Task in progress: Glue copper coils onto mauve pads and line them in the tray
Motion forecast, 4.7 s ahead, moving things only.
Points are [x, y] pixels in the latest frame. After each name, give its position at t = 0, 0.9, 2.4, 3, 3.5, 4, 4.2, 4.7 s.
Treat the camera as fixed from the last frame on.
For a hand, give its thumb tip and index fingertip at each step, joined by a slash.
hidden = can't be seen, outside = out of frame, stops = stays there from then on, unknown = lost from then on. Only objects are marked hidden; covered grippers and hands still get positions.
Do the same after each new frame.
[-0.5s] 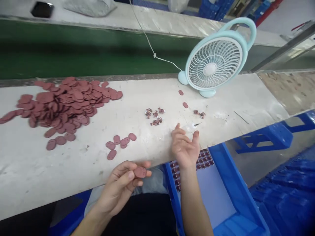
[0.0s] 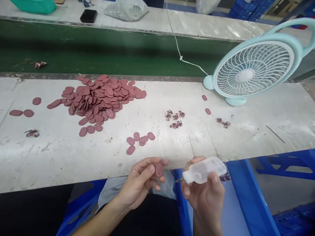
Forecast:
clear plastic glue bottle: [204, 170] hidden [223, 166] [210, 139] stops
mauve oval pad: [159, 169] [161, 175] [160, 174] [133, 162] [131, 162] [129, 162] stops
small bunch of copper coils: [40, 64] [40, 64] [40, 64] [40, 64] [95, 58] [125, 54] [162, 88] [162, 116]
left hand: [156, 167]/[159, 161] [158, 176]/[165, 166] [156, 175]/[164, 166] [128, 163]/[138, 153] unknown

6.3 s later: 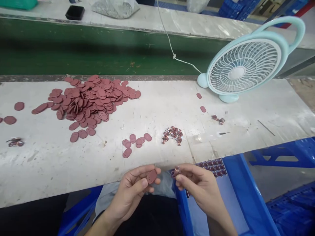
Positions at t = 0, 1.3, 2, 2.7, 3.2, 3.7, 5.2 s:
mauve oval pad: [152, 176] [166, 186] [166, 185] [224, 191] [207, 184] [208, 181] hidden
mauve oval pad: [127, 153] [127, 153] [127, 153] [126, 162] [126, 171] [137, 175] [163, 181]
copper coil: [176, 172] [170, 183] [171, 181] [224, 189] [207, 183] [208, 181] hidden
left hand: [149, 179]/[153, 168] [163, 189]/[162, 193] [163, 189]/[163, 188] unknown
right hand: [176, 174]/[174, 169] [170, 192]/[168, 186] [171, 190]/[170, 182] [224, 188]/[224, 188] [206, 184]/[208, 182] [226, 178]/[224, 177] unknown

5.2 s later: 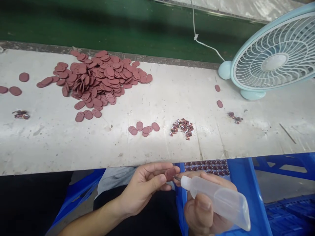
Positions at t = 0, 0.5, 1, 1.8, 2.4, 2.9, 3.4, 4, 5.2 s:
mauve oval pad: [170, 174] [169, 174] [170, 173] [160, 168] [165, 169] [165, 169] [165, 170] [167, 170] [204, 189]
copper coil: hidden hidden hidden [188, 139] [171, 168] [169, 167] [170, 168] [171, 167] [204, 188]
left hand: [167, 176]/[172, 166] [166, 175]/[172, 165] [166, 175]/[172, 165] [157, 167]/[163, 160] [161, 173]/[164, 161] [162, 176]/[162, 163] [162, 176]/[161, 177] [164, 174]/[163, 176] unknown

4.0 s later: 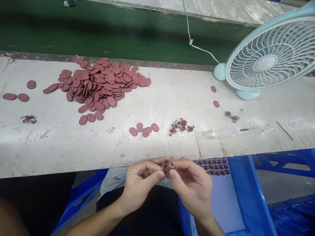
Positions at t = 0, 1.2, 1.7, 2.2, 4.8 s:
clear plastic glue bottle: [223, 133] [223, 133] [223, 133] [223, 133] [218, 187]
mauve oval pad: [167, 168] [206, 189] [204, 187] [208, 185] hidden
mauve oval pad: [134, 132] hidden hidden hidden [164, 171]
copper coil: [171, 165] [206, 188] [204, 186] [208, 184] hidden
right hand: [170, 170]/[169, 167] [204, 190]/[206, 189] [202, 188]/[205, 186] [225, 183]/[222, 181] [223, 178]/[212, 163]

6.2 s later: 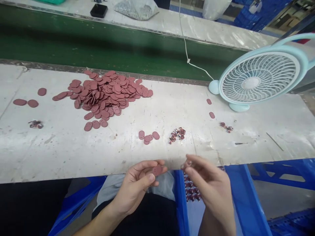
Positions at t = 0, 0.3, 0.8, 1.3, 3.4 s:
mauve oval pad: [157, 170] [168, 174] [166, 177] [167, 175] [212, 194]
mauve oval pad: [142, 135] [142, 135] [142, 135] [142, 135] [131, 153]
copper coil: [187, 164] [173, 173] [170, 173] [170, 171] [212, 193]
left hand: [155, 175]/[157, 165] [159, 181]/[161, 170] [160, 183]/[160, 183] [159, 180]/[159, 179] [135, 153]/[135, 146]
right hand: [186, 166]/[186, 157] [171, 180]/[170, 173] [167, 181]/[167, 177] [167, 178]/[167, 174] [227, 191]/[227, 191]

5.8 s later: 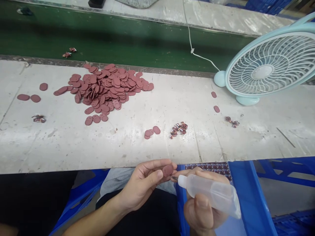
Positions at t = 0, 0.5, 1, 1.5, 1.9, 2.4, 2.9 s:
clear plastic glue bottle: [209, 193] [217, 136] [219, 135] stops
mauve oval pad: [167, 170] [157, 165] [150, 162] [150, 160] [160, 168] [164, 170] [167, 171]
copper coil: hidden hidden [187, 126] [175, 157] [166, 168] [169, 169] [172, 168]
left hand: [164, 171]/[170, 162] [153, 165]/[160, 156] [146, 161]/[153, 154] [148, 161]/[152, 153] [156, 170]/[158, 165] [160, 173]/[161, 177] [163, 173]/[165, 176]
right hand: [201, 191]/[204, 173] [226, 138]/[221, 127] [185, 125]/[184, 122] [177, 159]/[176, 150] [163, 178]/[162, 167] [167, 179]/[165, 170] [170, 175]/[169, 169]

